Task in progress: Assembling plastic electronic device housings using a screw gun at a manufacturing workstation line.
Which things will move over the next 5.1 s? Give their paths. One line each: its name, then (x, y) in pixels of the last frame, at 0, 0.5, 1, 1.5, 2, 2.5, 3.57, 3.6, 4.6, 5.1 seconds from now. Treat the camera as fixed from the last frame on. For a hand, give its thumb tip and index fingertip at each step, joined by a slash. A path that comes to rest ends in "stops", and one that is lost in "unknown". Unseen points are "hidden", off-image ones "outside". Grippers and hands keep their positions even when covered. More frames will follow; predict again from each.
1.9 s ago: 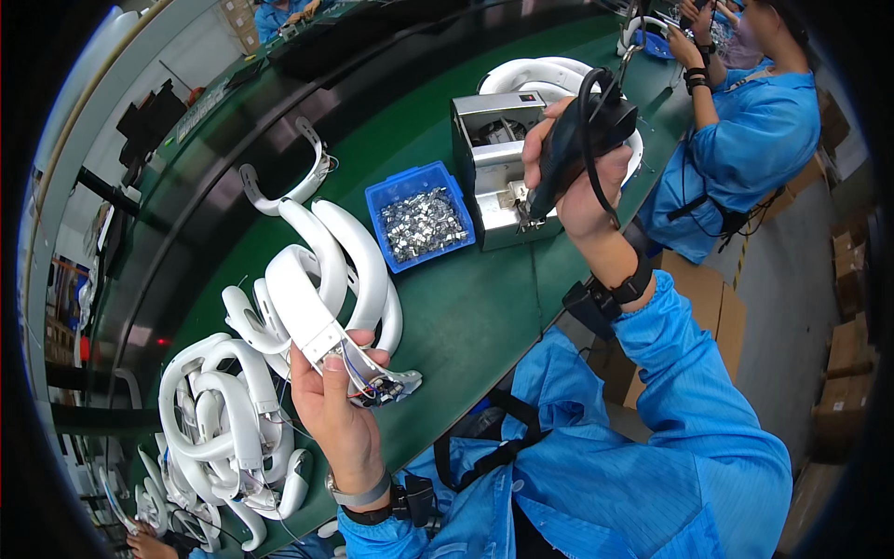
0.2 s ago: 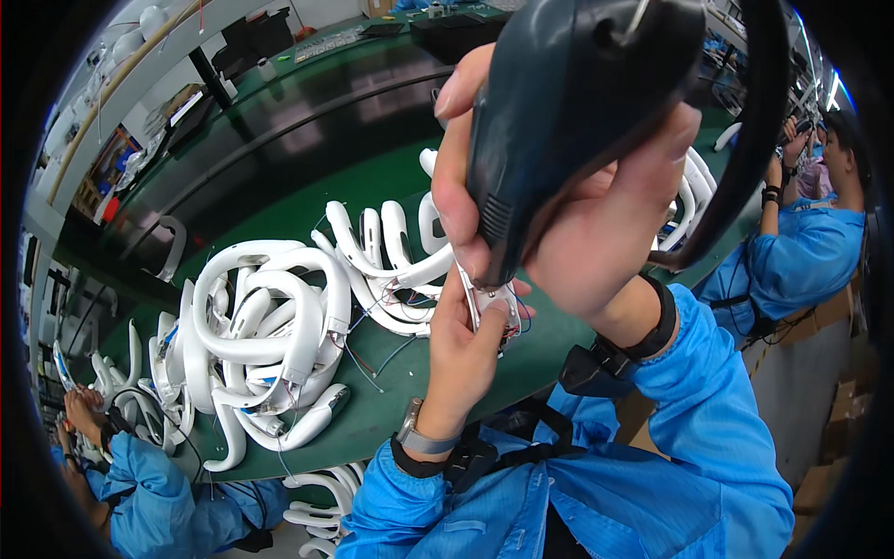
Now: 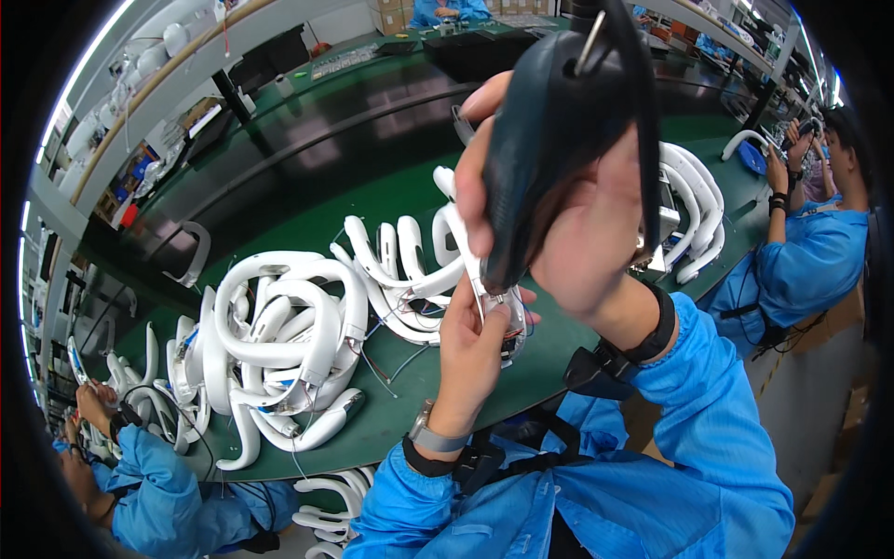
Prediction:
black electric screwdriver: (548, 140) (569, 119) (587, 103) (601, 91) stops
white U-shaped device housing: (475, 266) (477, 309) (478, 356) (490, 327) (569, 298) (587, 98) (565, 317) (563, 314) (544, 337) (499, 322)
left hand: (502, 311)/(495, 261) (432, 316)/(494, 280) (485, 399)/(445, 313) (397, 250)/(396, 227) (344, 295)/(350, 304) (374, 292)/(376, 272) (500, 267)/(426, 211) (504, 266)/(462, 218) (480, 276)/(513, 255) (451, 270)/(481, 245)
right hand: (675, 119)/(474, 141) (531, 365)/(506, 204) (508, 335)/(517, 247) (518, 291)/(501, 261) (460, 344)/(448, 311) (471, 347)/(452, 310) (527, 354)/(533, 312) (529, 356)/(534, 314) (522, 375)/(519, 335) (507, 367)/(497, 330)

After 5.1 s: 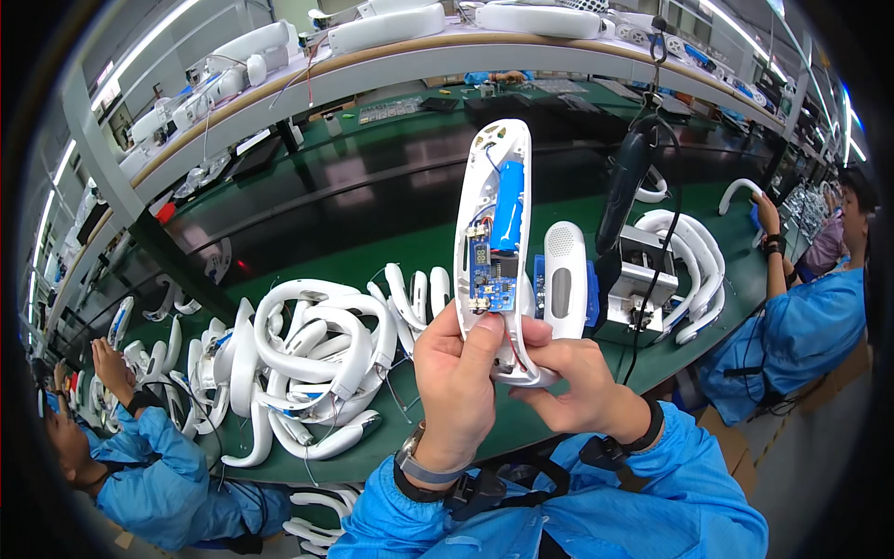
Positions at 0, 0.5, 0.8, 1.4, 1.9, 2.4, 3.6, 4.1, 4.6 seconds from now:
white U-shaped device housing: (514, 349) (488, 251) (486, 183) (640, 182) stops
white U-shaped device housing: hidden hidden hidden hidden (239, 291) (239, 291) (239, 291) (303, 222) (296, 229)
left hand: (484, 309)/(507, 294) (449, 344)/(420, 290) (373, 415)/(390, 376) (190, 507)/(151, 452) unknown
right hand: (516, 393)/(512, 359) (485, 274)/(469, 234) (474, 199)/(458, 173) (749, 271)/(734, 222) (774, 437)/(781, 426) (777, 441)/(786, 424) (427, 443)/(419, 442) (428, 431)/(419, 429) (428, 437)/(413, 434)

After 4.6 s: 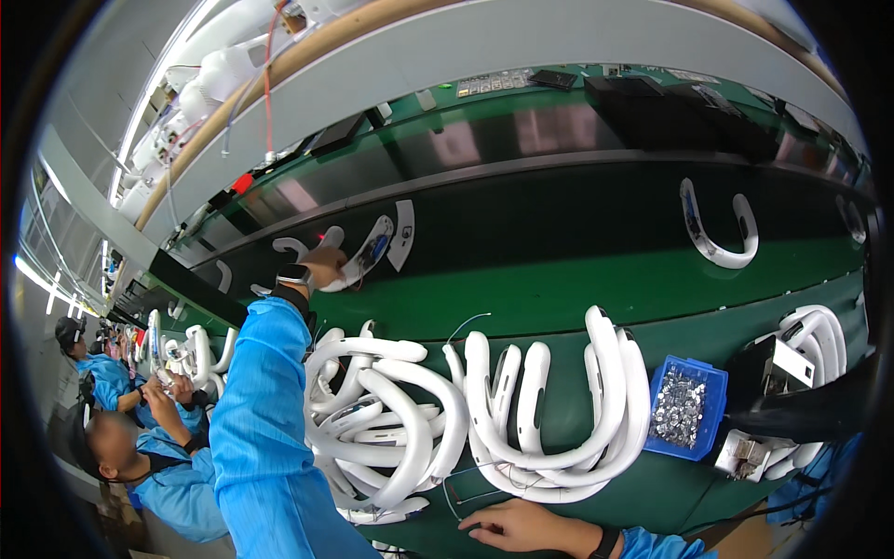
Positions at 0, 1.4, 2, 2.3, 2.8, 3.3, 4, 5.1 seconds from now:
black electric screwdriver: (796, 416) (796, 416) (796, 416) (796, 416) (796, 416) (796, 416) hidden (809, 454)
white U-shaped device housing: (352, 268) (566, 519) (585, 535) (596, 529) (589, 498) (586, 492) (606, 529) (608, 527)
left hand: (338, 279)/(340, 268) (539, 526)/(561, 485) (563, 506)/(585, 471) (575, 516)/(594, 478) (576, 519)/(597, 479) (579, 528)/(598, 481) (572, 508)/(586, 476) (577, 511)/(588, 466)
right hand: (473, 538)/(460, 529) (572, 547)/(581, 522) (664, 408)/(668, 400) (663, 408)/(669, 402) (597, 534)/(605, 533) (613, 536)/(608, 537) (812, 452)/(833, 423) (791, 443)/(810, 420)

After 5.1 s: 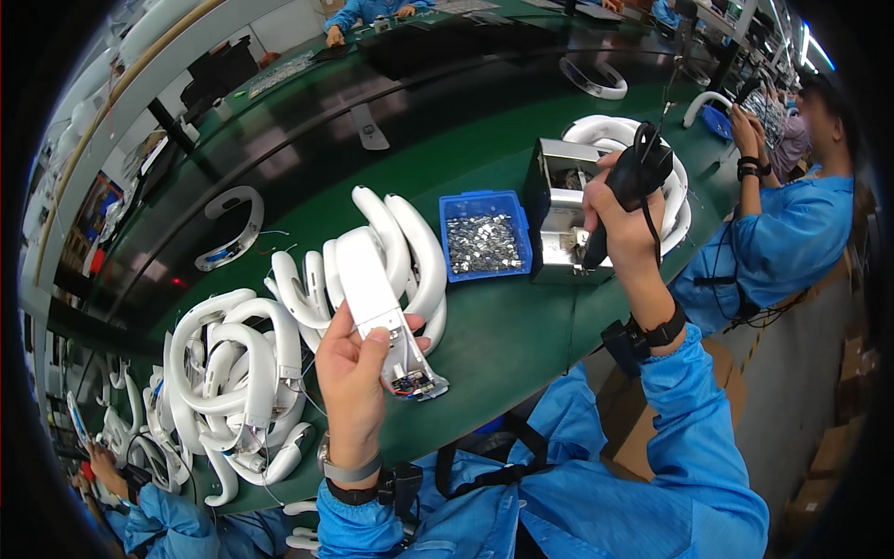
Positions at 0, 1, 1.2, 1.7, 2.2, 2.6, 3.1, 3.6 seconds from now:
black electric screwdriver: (626, 189) (387, 184) (384, 195) (365, 237) (654, 195) (651, 218) (625, 191) (592, 187)
left hand: (383, 328)/(378, 290) (396, 325)/(388, 279) (398, 325)/(387, 278) (396, 326)/(384, 278) (392, 335)/(389, 304) (400, 345)/(382, 309) (395, 343)/(390, 305) (413, 341)/(418, 320)
right hand: (590, 188)/(601, 163) (507, 90)/(269, 185) (506, 113)/(276, 193) (444, 263)/(275, 227) (725, 217)/(623, 150) (704, 245)/(627, 183) (679, 196)/(598, 167) (790, 192)/(489, 66)

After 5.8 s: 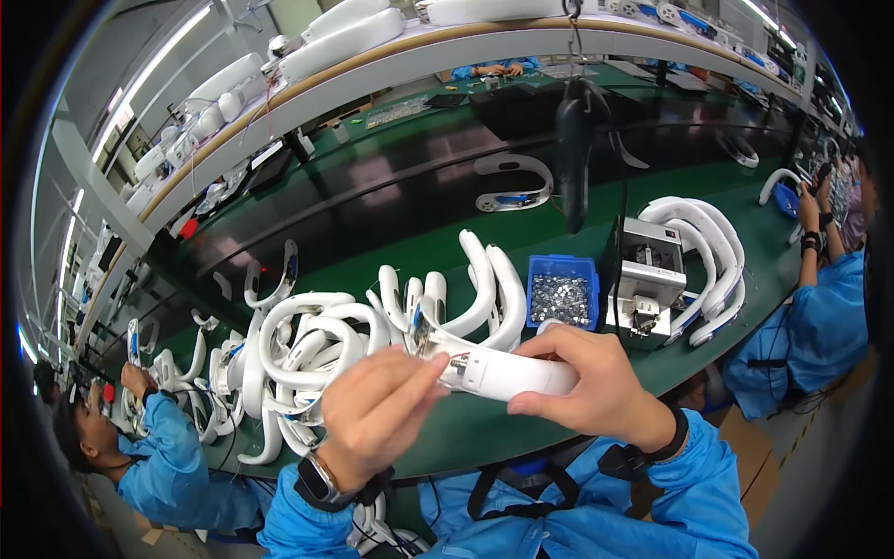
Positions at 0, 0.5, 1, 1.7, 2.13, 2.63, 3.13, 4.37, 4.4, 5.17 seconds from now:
white U-shaped device housing: (506, 373) (428, 364) (434, 370) (435, 378) (424, 388) (407, 341) (433, 212) (513, 191) stops
white U-shaped device housing: (274, 293) (274, 293) (274, 293) (274, 293) (274, 293) (274, 293) (274, 293) (391, 207) (398, 210) (464, 366)
left hand: (441, 391)/(435, 359) (401, 320)/(399, 312) (430, 321)/(440, 303) (436, 315)/(445, 289) (443, 316)/(464, 305) (426, 286)/(441, 262) (426, 364)/(431, 329) (352, 214)/(388, 193) (352, 216)/(392, 198) (466, 347)/(503, 342)
right hand: (512, 405)/(523, 356) (473, 360)/(487, 336) (492, 365)/(503, 341) (486, 386)/(501, 361) (486, 389)/(503, 362) (476, 353)/(485, 320) (481, 213)/(469, 203) (564, 314)/(565, 312) (564, 314)/(565, 313) (550, 307)/(555, 300)

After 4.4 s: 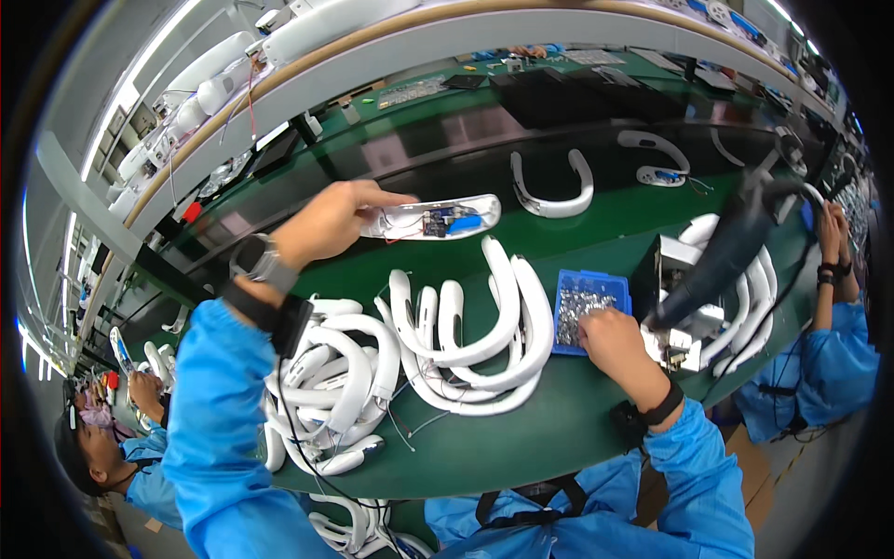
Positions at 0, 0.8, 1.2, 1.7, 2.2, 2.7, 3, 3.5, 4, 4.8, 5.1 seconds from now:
black electric screwdriver: (719, 254) (719, 254) (719, 254) (719, 254) (661, 220) (730, 312) (729, 334) (724, 307) (731, 326) (722, 249) (627, 242)
white U-shaped device housing: (416, 221) (497, 435) (469, 392) (469, 389) (499, 376) (510, 361) (508, 364) (505, 368) (498, 368) (492, 377) (481, 384)
left hand: (362, 223)/(409, 203) (490, 387)/(530, 382) (482, 378)/(491, 349) (501, 397)/(492, 348) (503, 394)/(497, 346) (495, 392)/(485, 347) (491, 393)/(483, 351) (488, 392)/(484, 350) (482, 395)/(477, 351) (498, 394)/(492, 345) (501, 392)/(494, 340)
right hand: (589, 335)/(589, 334) (585, 345)/(591, 339) (527, 404)/(521, 395) (534, 412)/(525, 398) (663, 227)/(653, 164) (716, 321)/(734, 285) (712, 343)/(733, 309) (705, 315)/(719, 288) (709, 331)/(730, 303) (838, 354)/(680, 215) (718, 360)/(486, 290)

